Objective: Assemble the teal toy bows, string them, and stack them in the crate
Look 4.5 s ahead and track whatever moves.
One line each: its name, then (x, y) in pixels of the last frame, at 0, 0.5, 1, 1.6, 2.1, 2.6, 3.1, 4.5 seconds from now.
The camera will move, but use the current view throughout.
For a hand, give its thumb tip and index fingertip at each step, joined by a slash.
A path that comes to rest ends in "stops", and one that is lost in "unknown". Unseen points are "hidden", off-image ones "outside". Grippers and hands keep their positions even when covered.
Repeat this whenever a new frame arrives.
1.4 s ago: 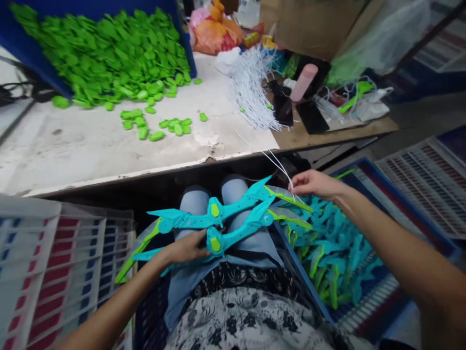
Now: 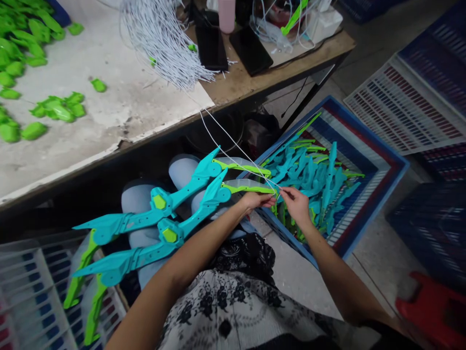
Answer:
teal toy bow with green tips: (169, 233) (169, 232) (172, 235) (186, 239) (180, 241) stops
teal toy bow with green tips: (159, 202) (159, 202) (159, 202) (159, 202) (159, 202) (159, 201) (154, 199) (171, 185)
small green plastic cap: (170, 235) (169, 234) (172, 236) hidden hidden hidden (180, 241) (180, 241)
white bowstring: (244, 156) (243, 220) (204, 246) hidden hidden hidden (212, 235) (212, 235)
white bowstring: (232, 158) (232, 159) (233, 158) (246, 128) (267, 163) (258, 182) (135, 215) (100, 259)
left hand: (274, 196)/(274, 197) (212, 238)/(208, 251) (117, 320)/(120, 323) (217, 216)/(222, 218) (255, 185)/(258, 183) (251, 183)/(249, 189) outside outside
right hand: (279, 190)/(277, 189) (280, 196)/(278, 194) (279, 199)/(279, 197) (279, 172)/(278, 173) (272, 176)/(271, 177) (266, 180)/(266, 171) (262, 169)/(267, 152) (143, 203)/(143, 196)

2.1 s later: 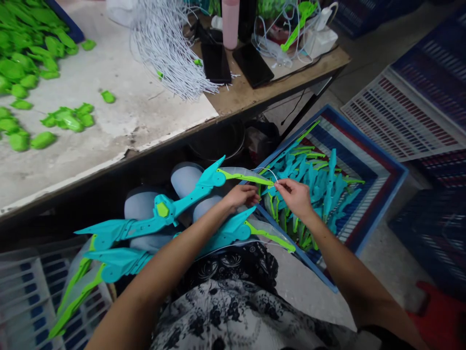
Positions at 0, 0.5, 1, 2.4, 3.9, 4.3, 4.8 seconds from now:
teal toy bow with green tips: (162, 209) (163, 208) (157, 207) (161, 199) (124, 224) (95, 245) (69, 263)
white bowstring: (269, 171) (261, 190) (161, 216) (154, 239) (148, 234) (142, 241) (119, 246)
left hand: (258, 192)/(261, 190) (254, 191)/(252, 196) outside outside outside outside outside
right hand: (275, 184)/(274, 185) (269, 188)/(269, 179) (265, 177)/(269, 160) (147, 211)/(146, 203) (82, 228)/(79, 219) outside unknown

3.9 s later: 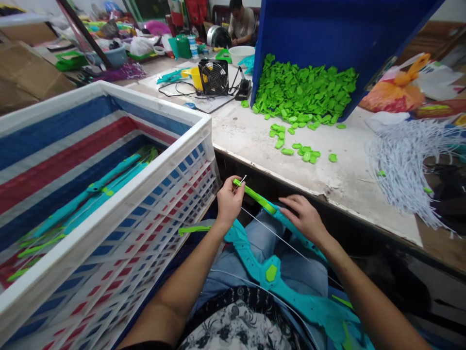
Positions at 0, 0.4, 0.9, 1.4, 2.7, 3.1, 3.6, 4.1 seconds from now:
teal toy bow with green tips: (271, 273) (271, 273) (271, 273) (271, 273) (271, 273) (271, 273) (271, 283) (288, 298)
teal toy bow with green tips: (302, 234) (296, 233) (296, 234) (304, 239) (310, 243) stops
white bowstring: (266, 290) (266, 290) (266, 290) (266, 290) (266, 290) (266, 290) (277, 307) (295, 337)
white bowstring: (295, 250) (289, 250) (282, 237) (308, 256) (309, 279) (308, 286) (292, 267) (292, 267)
left hand: (244, 183)/(242, 181) (241, 186)/(238, 182) (240, 192)/(246, 194) (227, 176)/(226, 178) (236, 193)/(238, 194) (230, 204)/(235, 199) (224, 281)/(224, 285) (244, 262)/(248, 283)
right hand: (281, 209)/(277, 200) (240, 183)/(242, 186) (273, 133)/(274, 138) (236, 184)/(235, 186) (240, 193)/(236, 194) (241, 196)/(239, 199) (215, 232)/(210, 220) (228, 237)/(225, 222)

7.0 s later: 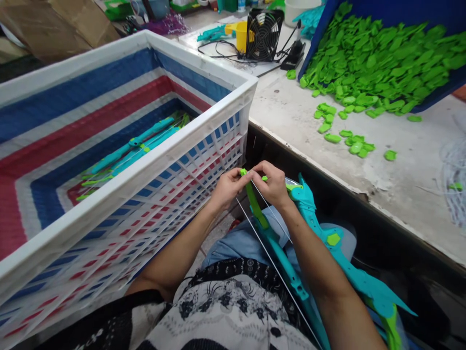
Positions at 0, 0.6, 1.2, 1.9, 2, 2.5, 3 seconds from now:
teal toy bow with green tips: (293, 277) (299, 270) (297, 278) (303, 283) (302, 284) (302, 286) (299, 293)
white bowstring: (278, 270) (299, 276) (296, 280) (297, 279) (296, 279) (295, 281) (277, 279)
left hand: (253, 172)/(249, 177) (266, 154)/(263, 160) (261, 164)/(257, 167) (262, 169)/(263, 167) (263, 170)/(264, 169) (259, 173)/(263, 176) (258, 180)/(262, 180)
right hand: (252, 171)/(251, 176) (257, 178)/(254, 182) (261, 164)/(254, 159) (265, 166)/(258, 168) (266, 168)/(261, 171) (266, 171)/(262, 175) (267, 178)/(264, 181)

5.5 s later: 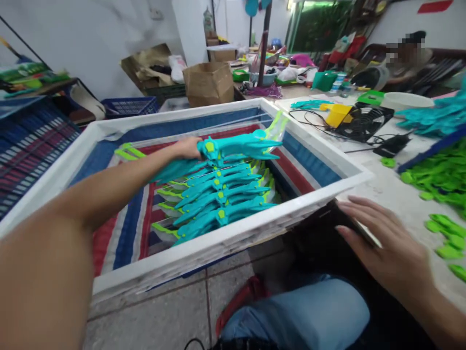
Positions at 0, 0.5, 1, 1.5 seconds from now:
teal toy bow with green tips: (210, 149) (213, 153) (210, 160) (210, 160)
teal toy bow with green tips: (213, 154) (218, 156) (214, 163) (212, 171)
small green plastic cap: (210, 147) (213, 152) (210, 159) (210, 159)
left hand: (205, 161)/(205, 150) (218, 158)/(217, 160) (201, 164)/(199, 165) (207, 163)/(206, 154)
right hand: (341, 225)/(339, 206) (294, 202)/(285, 189) (292, 200)/(282, 184) (293, 206)/(284, 190)

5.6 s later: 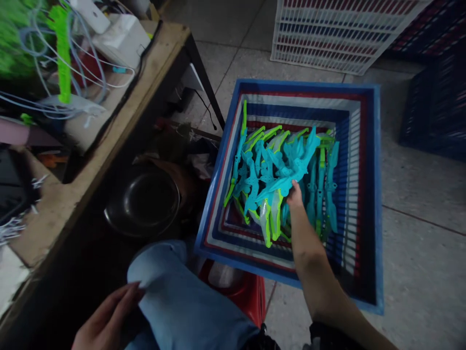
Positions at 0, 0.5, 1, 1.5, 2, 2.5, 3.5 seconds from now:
bunch of teal toy bows: (285, 177) (278, 186) hidden outside outside outside outside
right hand: (292, 180)/(287, 179) (274, 203)/(269, 189) outside outside outside outside outside

